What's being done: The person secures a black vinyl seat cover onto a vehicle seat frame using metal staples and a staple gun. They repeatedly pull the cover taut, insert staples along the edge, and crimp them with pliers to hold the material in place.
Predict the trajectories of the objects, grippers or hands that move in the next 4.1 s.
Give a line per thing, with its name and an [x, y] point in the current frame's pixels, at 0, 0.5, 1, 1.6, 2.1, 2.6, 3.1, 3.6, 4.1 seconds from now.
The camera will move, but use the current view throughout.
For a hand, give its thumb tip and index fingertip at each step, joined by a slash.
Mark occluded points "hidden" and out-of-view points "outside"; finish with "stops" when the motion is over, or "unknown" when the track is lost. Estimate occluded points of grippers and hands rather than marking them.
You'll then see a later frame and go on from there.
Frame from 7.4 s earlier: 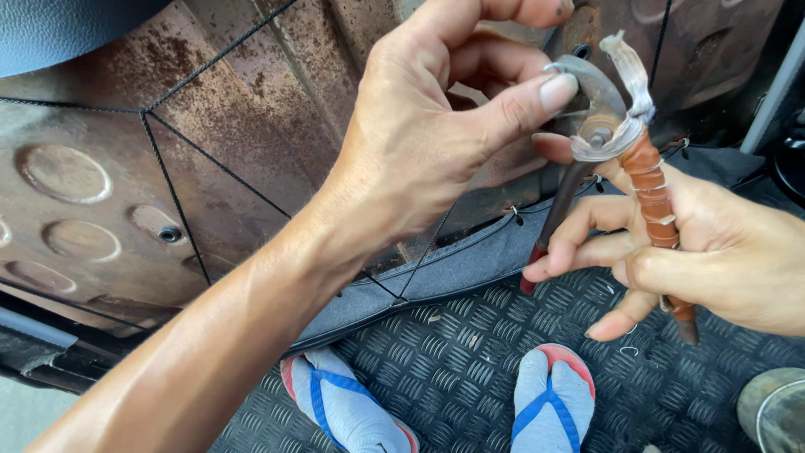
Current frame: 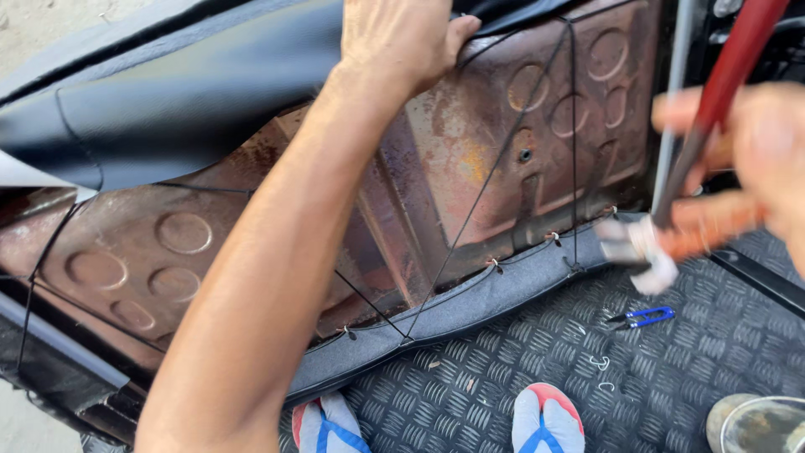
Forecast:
hog ring pliers with red and orange wrapped handles: [686, 201] [622, 300] [598, 411] [589, 423] [620, 408] [642, 300] [430, 237] [395, 208] [422, 219]
small metal hog ring staple: hidden hidden hidden hidden hidden hidden [326, 212] [244, 191] [242, 217]
right hand: [736, 123]/[671, 132] [629, 329]/[625, 293] [573, 410]/[568, 367] [597, 449]/[616, 426] [619, 372]/[615, 376] [635, 284]/[603, 249] [411, 252]/[440, 252] [383, 231]/[391, 211] [412, 237]/[422, 236]

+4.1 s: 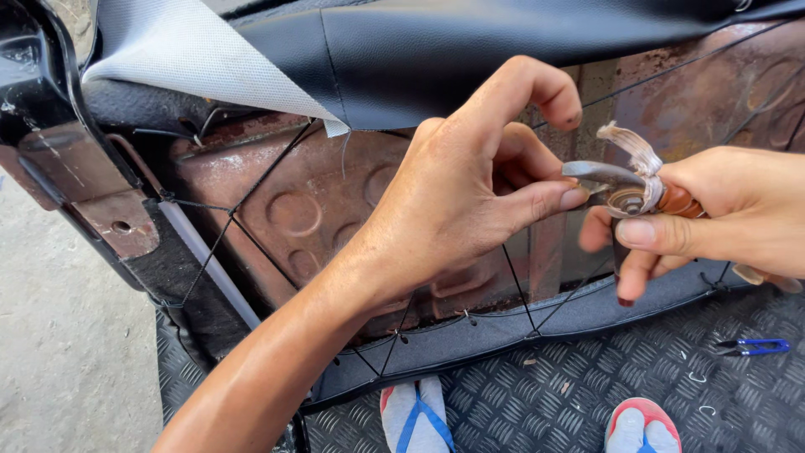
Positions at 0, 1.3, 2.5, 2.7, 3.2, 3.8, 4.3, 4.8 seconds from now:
hog ring pliers with red and orange wrapped handles: [648, 214] [679, 372] stops
black vinyl seat cover: [491, 44] [491, 50] [456, 50] [465, 50] [479, 46] [483, 46] [497, 45] [490, 41]
left hand: [573, 195]/[554, 121] [453, 67]/[444, 64] [510, 96]/[506, 79] [504, 117]/[493, 115] [507, 116]/[509, 96] [521, 120]/[516, 106] [527, 133]/[522, 110] [532, 105]/[539, 94]
right hand: [623, 231]/[608, 231] [661, 285]/[639, 262] [517, 147]/[535, 89] [559, 92]/[558, 52] [554, 83]/[549, 69] [602, 66]/[593, 52] [584, 76]/[584, 72] [601, 87]/[585, 79]

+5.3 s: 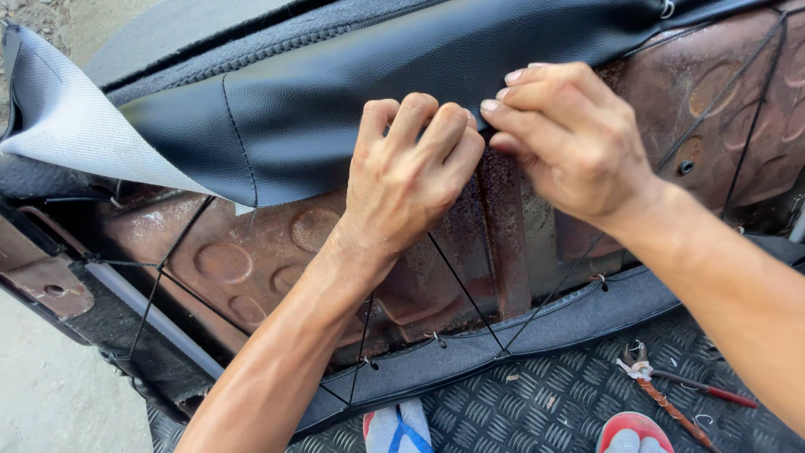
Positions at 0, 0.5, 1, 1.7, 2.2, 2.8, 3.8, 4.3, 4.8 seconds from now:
hog ring pliers with red and orange wrapped handles: [663, 384] [663, 384] [663, 384] [663, 384] [677, 396] [688, 400] [522, 176] [524, 177] [532, 176]
black vinyl seat cover: [428, 69] [428, 64] [426, 63] [427, 68] [340, 112] [365, 104] [387, 99] [383, 95] [392, 93]
left hand: [460, 144]/[460, 142] [456, 151]/[453, 153] [459, 155]/[457, 152] [456, 125]/[454, 120] [417, 145]/[426, 146] [443, 136]/[444, 128] [454, 135]/[445, 134] [452, 124]/[447, 126] [605, 333]/[562, 264]
right hand: [488, 132]/[486, 103] [493, 121]/[478, 94] [494, 121]/[490, 101] [488, 108]/[484, 98] [645, 364]/[659, 349] [667, 403]/[662, 383] [490, 157]/[501, 166] [475, 161]/[468, 148] [486, 164]/[489, 174]

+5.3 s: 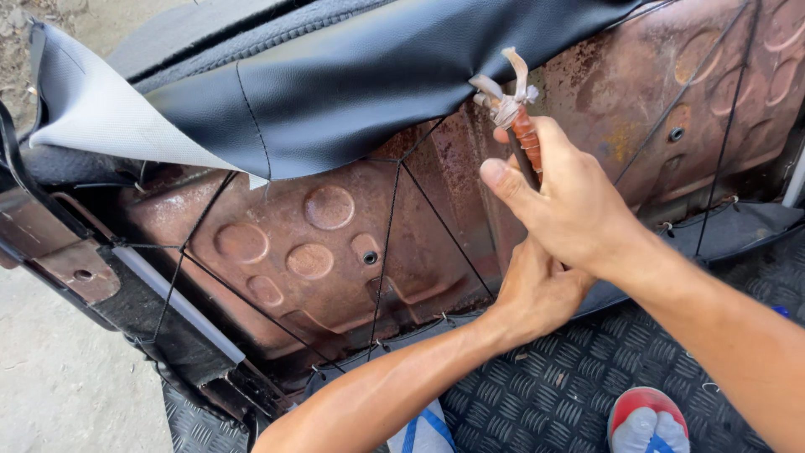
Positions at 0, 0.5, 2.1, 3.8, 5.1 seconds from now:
hog ring pliers with red and orange wrapped handles: [526, 151] [523, 155] [762, 414] hidden hidden
black vinyl seat cover: [396, 69] [396, 69] [396, 69] [453, 35] outside
left hand: [604, 259]/[591, 239] [595, 261]/[573, 234] [502, 121]/[536, 60] [425, 143]/[407, 4] outside
right hand: [488, 160]/[506, 137] [495, 163]/[492, 150] [772, 395]/[747, 387] unknown

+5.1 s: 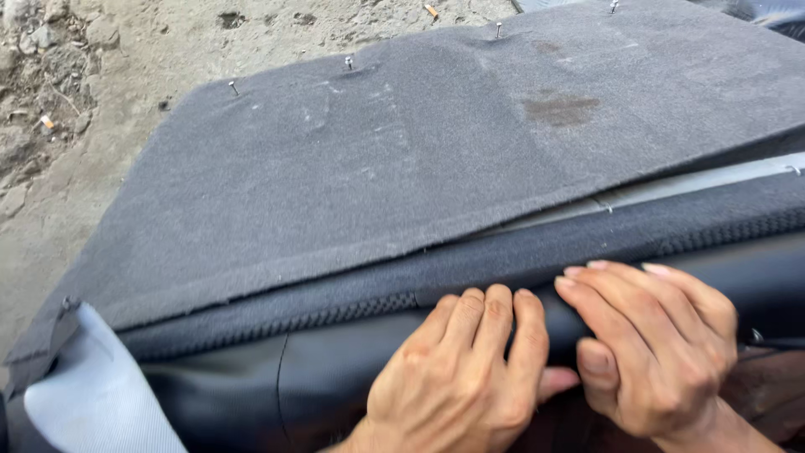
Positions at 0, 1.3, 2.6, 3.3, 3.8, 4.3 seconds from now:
black vinyl seat cover: [528, 321] [533, 292] [555, 303] [539, 305] stops
left hand: [579, 371]/[520, 293] [532, 349]/[514, 261] [565, 364]/[523, 266] [667, 269]/[565, 264] [634, 283]/[571, 276] [666, 250]/[591, 254]
right hand: [588, 325]/[572, 276] [611, 350]/[588, 354] [655, 393]/[621, 375] [622, 361]/[597, 366] [603, 352]/[576, 354] [598, 360]/[575, 367]

